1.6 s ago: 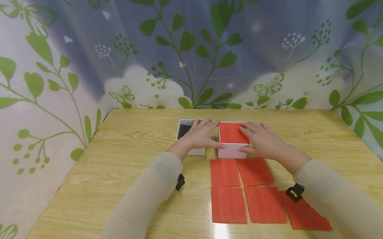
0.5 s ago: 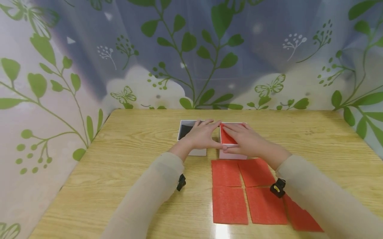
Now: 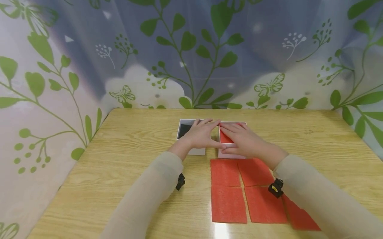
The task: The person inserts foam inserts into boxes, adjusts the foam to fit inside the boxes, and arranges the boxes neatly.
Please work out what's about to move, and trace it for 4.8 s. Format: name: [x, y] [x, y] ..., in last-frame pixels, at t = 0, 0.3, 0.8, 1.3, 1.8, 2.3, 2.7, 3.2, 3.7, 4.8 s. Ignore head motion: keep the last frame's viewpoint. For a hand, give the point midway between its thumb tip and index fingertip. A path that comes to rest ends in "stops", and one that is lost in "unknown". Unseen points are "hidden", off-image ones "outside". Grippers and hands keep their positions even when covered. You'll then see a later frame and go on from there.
right hand: [220, 138] [222, 143] [223, 145] [224, 146] [244, 146] [243, 146] [243, 146] [237, 140] stops

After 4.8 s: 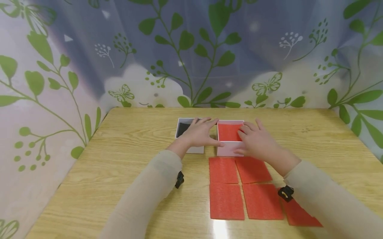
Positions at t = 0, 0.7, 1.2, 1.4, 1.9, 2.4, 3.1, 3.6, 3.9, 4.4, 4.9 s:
red foam square: [300, 212] [300, 212] [300, 212] [300, 212] [300, 212] [300, 212] [300, 212] [299, 206] [297, 197] [297, 198] [295, 191]
right hand: [234, 141] [236, 145] [231, 145] [231, 145] [235, 147] [259, 162] [285, 193] [288, 200] [287, 197] [285, 197] [282, 188]

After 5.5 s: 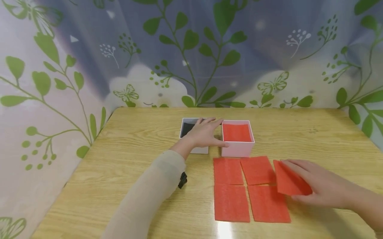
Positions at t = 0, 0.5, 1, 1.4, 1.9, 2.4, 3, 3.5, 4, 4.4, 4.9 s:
red foam square: [294, 179] [284, 166] [274, 154] [263, 146] [251, 139] [242, 133] [238, 130] [236, 130] [235, 130] stops
right hand: [279, 176] [270, 164] [261, 152] [252, 144] [242, 138] [234, 133] [231, 130] [230, 131] [226, 127] [226, 130] [224, 132]

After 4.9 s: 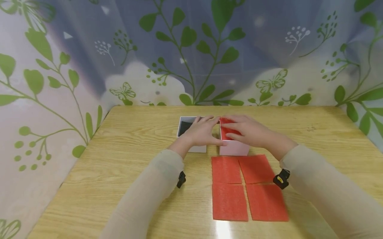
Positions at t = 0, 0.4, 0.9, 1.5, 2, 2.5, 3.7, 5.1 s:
right hand: [222, 131] [224, 128] [240, 121] [239, 125] [236, 129] [225, 129] [232, 132] [228, 133]

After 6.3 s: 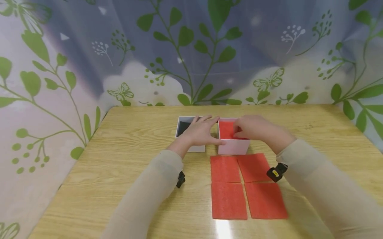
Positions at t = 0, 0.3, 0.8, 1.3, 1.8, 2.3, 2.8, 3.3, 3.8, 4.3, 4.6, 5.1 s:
right hand: [235, 137] [224, 137] [223, 137] [220, 128] [242, 126] [244, 128] [241, 132] [245, 135] [246, 136] [252, 151] [250, 163] [249, 166]

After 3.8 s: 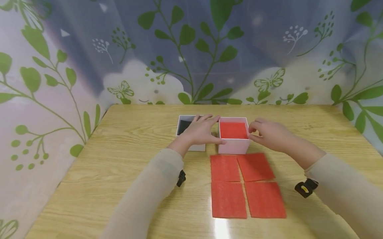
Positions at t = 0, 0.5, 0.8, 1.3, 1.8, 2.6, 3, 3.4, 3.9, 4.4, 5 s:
red foam square: [256, 167] [256, 167] [256, 167] [256, 168] [256, 170] [258, 167] [257, 174] [257, 174] [258, 171] [258, 159] [250, 139]
right hand: [247, 136] [253, 151] [250, 162] [249, 166] [249, 167] [249, 163] [248, 169] [247, 170] [248, 167] [251, 154] [244, 137]

